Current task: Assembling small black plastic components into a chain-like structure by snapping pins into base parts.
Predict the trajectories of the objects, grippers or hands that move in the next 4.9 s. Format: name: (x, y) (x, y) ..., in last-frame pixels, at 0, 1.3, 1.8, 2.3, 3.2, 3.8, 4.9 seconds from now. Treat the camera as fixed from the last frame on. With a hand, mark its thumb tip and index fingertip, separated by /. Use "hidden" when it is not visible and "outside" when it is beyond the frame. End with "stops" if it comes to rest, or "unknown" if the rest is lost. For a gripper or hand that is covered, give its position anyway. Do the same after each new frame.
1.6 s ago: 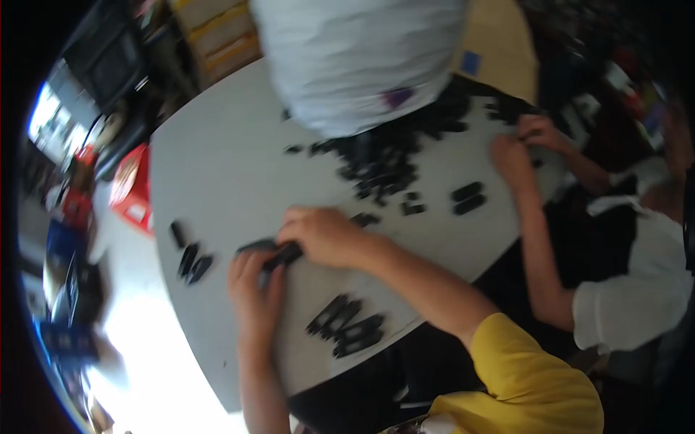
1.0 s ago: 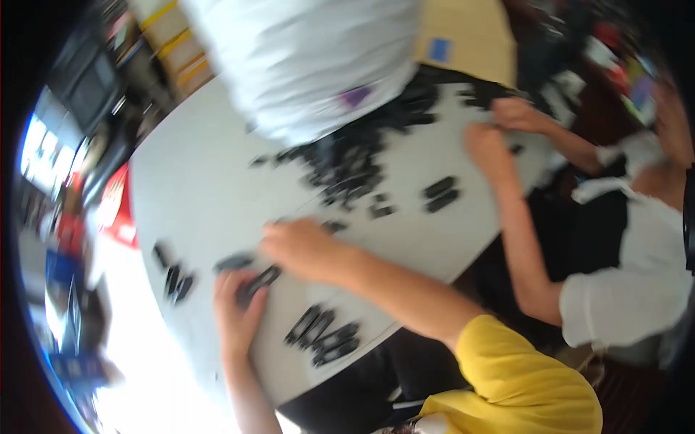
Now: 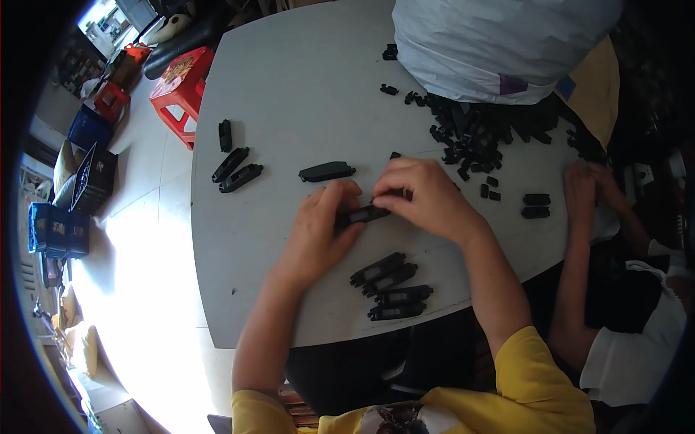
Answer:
black plastic base part: (363, 215) (389, 262) stops
black plastic base part: (327, 171) (330, 174) (356, 204) (355, 203) (363, 217) (416, 253) (418, 259)
left hand: (356, 225)/(354, 193) (317, 181)/(314, 165) (349, 213)/(344, 183) (349, 212)/(341, 181) (395, 308)/(370, 241) (399, 277)/(386, 227) (418, 311)/(422, 267)
right hand: (380, 197)/(381, 191) (432, 158)/(436, 155) (378, 198)/(376, 187) (368, 196)/(372, 191) (370, 205)/(372, 200) (420, 245)/(430, 249) (439, 216)/(435, 206)

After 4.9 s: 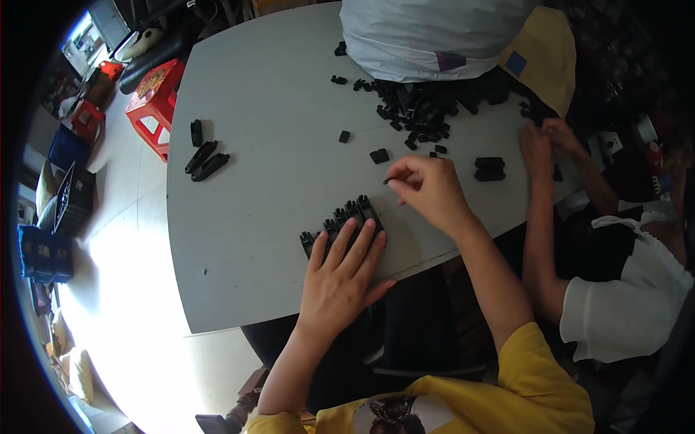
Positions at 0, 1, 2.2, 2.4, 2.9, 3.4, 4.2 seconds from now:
small black plastic clip: (379, 156) (381, 156) (362, 198) (355, 205) hidden hidden hidden
small black plastic clip: hidden hidden (374, 165) (374, 165) (374, 165) (349, 207) hidden
left hand: (385, 281)/(382, 234) (387, 275)/(379, 237) (379, 269)/(374, 253) (377, 269)/(373, 259) (373, 267)/(373, 260) (370, 269)/(367, 261) (370, 268)/(367, 263)
right hand: (394, 187)/(389, 177) (387, 158)/(382, 146) (374, 197)/(365, 192) (368, 203)/(365, 200) (389, 161)/(380, 154) (363, 203)/(360, 198) (366, 211)/(355, 211)

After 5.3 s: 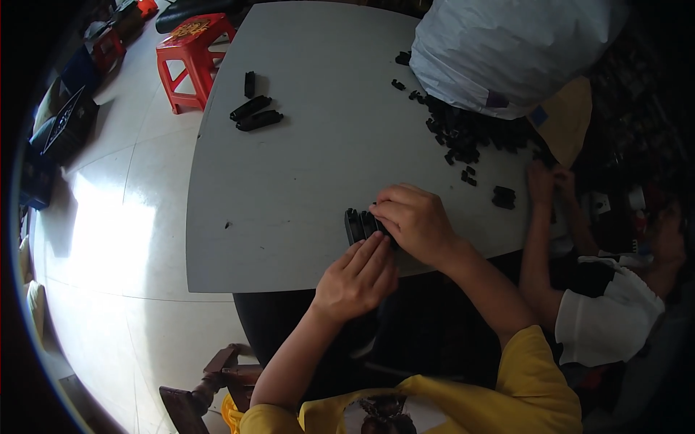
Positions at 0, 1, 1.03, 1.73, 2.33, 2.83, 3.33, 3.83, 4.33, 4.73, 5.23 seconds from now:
long white rod: hidden hidden hidden hidden hidden hidden hidden hidden (402, 367) (425, 225) (428, 187)
left hand: (387, 263)/(385, 257) (370, 267)/(372, 255) (370, 267)/(372, 256) (371, 270)/(367, 264) (366, 271)/(369, 260) (363, 268)/(363, 256) (364, 267)/(361, 267) (371, 262)/(372, 242) (405, 242)/(411, 201) (386, 258)/(395, 219) (386, 260)/(395, 225)
right hand: (379, 212)/(374, 206) (462, 174)/(464, 170) (461, 174)/(464, 170) (374, 218)/(374, 216) (472, 166)/(472, 160) (402, 204)/(398, 198) (362, 219)/(359, 215) (450, 281)/(439, 278) (429, 386)/(431, 378) (454, 293)/(456, 259) (459, 261)/(456, 230)

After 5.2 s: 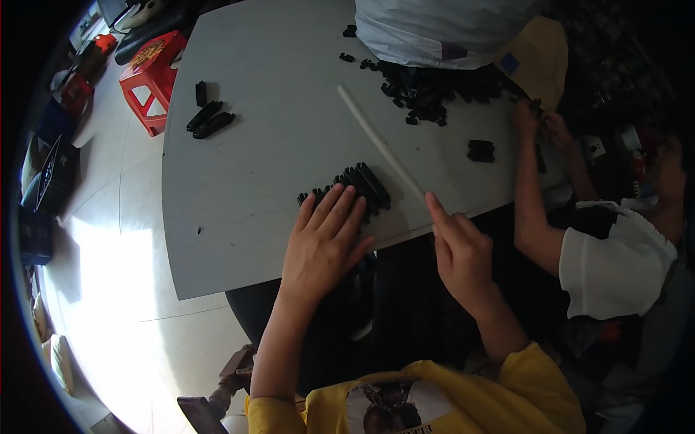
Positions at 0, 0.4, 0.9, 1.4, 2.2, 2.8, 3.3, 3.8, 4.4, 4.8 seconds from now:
black plastic base part: (364, 189) (364, 189) (364, 189) (364, 189) (364, 189) (364, 229) hidden hidden hidden hidden
black plastic base part: (374, 184) (374, 184) (374, 184) (374, 184) (374, 184) (375, 226) hidden hidden hidden hidden
black plastic base part: (349, 199) (349, 199) (349, 199) (349, 199) (349, 199) (352, 232) hidden hidden hidden hidden
long white rod: (389, 153) (375, 170) (358, 169) (341, 180) (308, 203) (389, 224) (408, 350) (404, 350) (409, 343) (409, 343)
short black plastic part: (201, 93) (201, 93) (201, 93) (201, 93) (201, 93) (201, 93) (201, 93) (210, 86) (258, 76) (258, 76)
pair of black plastic base parts: (481, 151) (481, 151) (481, 151) (481, 151) (481, 151) (481, 151) (481, 151) (481, 151) (476, 153) (410, 161)
left hand: (361, 237)/(362, 199) (357, 233)/(358, 203) (352, 235)/(347, 218) (338, 238)/(332, 230) (325, 245)/(327, 240) (347, 274)/(336, 226) (223, 156)/(217, 125) (214, 88)/(209, 88) (373, 139)/(389, 113) (399, 157)/(409, 126)
right hand: (440, 227)/(425, 193) (423, 235)/(409, 202) (415, 241)/(398, 206) (407, 249)/(389, 216) (392, 259)/(365, 232) (437, 266)/(428, 244) (450, 352)/(445, 345) (434, 358)/(437, 350) (476, 165)/(479, 140) (412, 145)/(422, 125)

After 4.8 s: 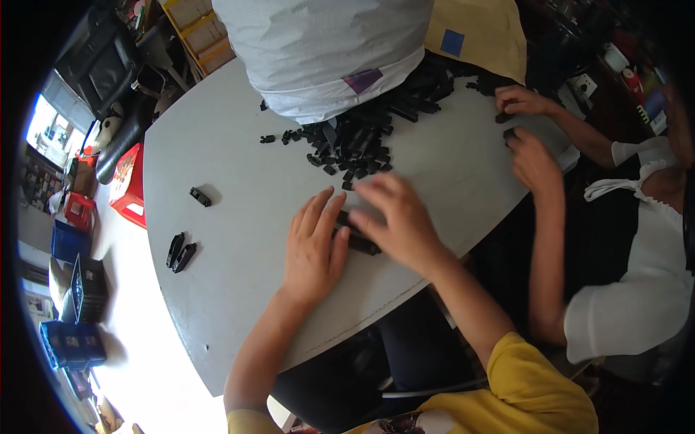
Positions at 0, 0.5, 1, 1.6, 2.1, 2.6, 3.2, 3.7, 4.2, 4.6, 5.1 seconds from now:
pair of black plastic base parts: (357, 233) (345, 248) (266, 290) (250, 285) (236, 281) stops
black plastic base part: hidden hidden (300, 221) (284, 233) (307, 316) (305, 314) (314, 315) hidden hidden hidden hidden
black plastic base part: hidden hidden hidden (308, 225) (330, 276) (326, 296) (324, 305) (334, 314) hidden hidden hidden
black plastic base part: hidden hidden hidden hidden (315, 233) (315, 233) (318, 243) (321, 283) (326, 303) (326, 304) hidden
black plastic base part: hidden hidden hidden hidden (324, 223) (324, 223) (324, 223) (324, 223) (324, 223) (335, 211) (355, 283)
left hand: (346, 231)/(343, 196) (346, 269)/(355, 242) (271, 299)/(274, 276) (269, 238)/(273, 223) (292, 321)/(291, 300) (304, 333)/(294, 307) (311, 328)/(308, 303) (318, 332)/(321, 307) (325, 332)/(324, 305) (332, 332)/(331, 302) (330, 338)/(330, 310)
right hand: (358, 211)/(362, 182) (349, 140)/(352, 119) (322, 214)/(316, 197) (313, 229)/(318, 219) (346, 290)/(348, 279) (347, 308)/(342, 301) (332, 252)/(340, 239) (331, 297)/(332, 277) (344, 302)/(336, 289) (345, 216)/(342, 196) (369, 295)/(364, 281)

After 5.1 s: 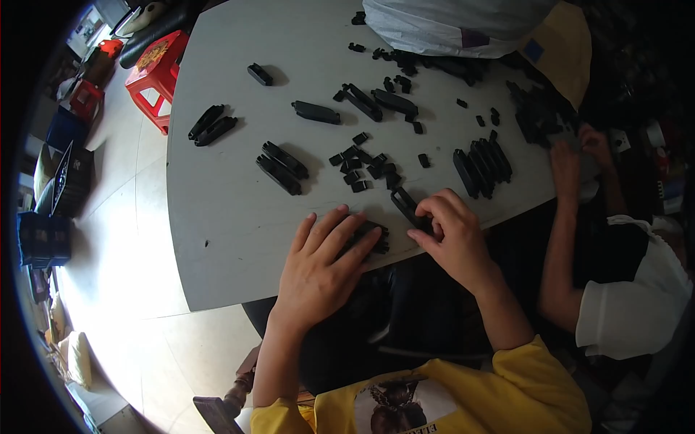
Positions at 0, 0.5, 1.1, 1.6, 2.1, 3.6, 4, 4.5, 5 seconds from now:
black plastic base part: (410, 209) (375, 219) (382, 196) hidden hidden hidden hidden hidden hidden
black plastic base part: (362, 102) (362, 102) (362, 102) (362, 102) (362, 102) (367, 94) (383, 183) (374, 202) (386, 203)
black plastic base part: (316, 112) (316, 112) (316, 112) (316, 112) (316, 112) (316, 112) (316, 112) (316, 112) (331, 116)
left hand: (361, 264)/(379, 230) (363, 270)/(380, 234) (368, 266)/(383, 219) (370, 272)/(385, 227) (382, 264)/(398, 211) (369, 250)/(370, 198) stops
right hand: (415, 229)/(419, 211) (392, 222)/(388, 210) (366, 170)/(351, 154) (369, 200)/(369, 191) (397, 127)/(391, 109) (367, 101)/(371, 83) (393, 173)/(396, 171) (384, 196)/(393, 193) (345, 121)/(353, 120)

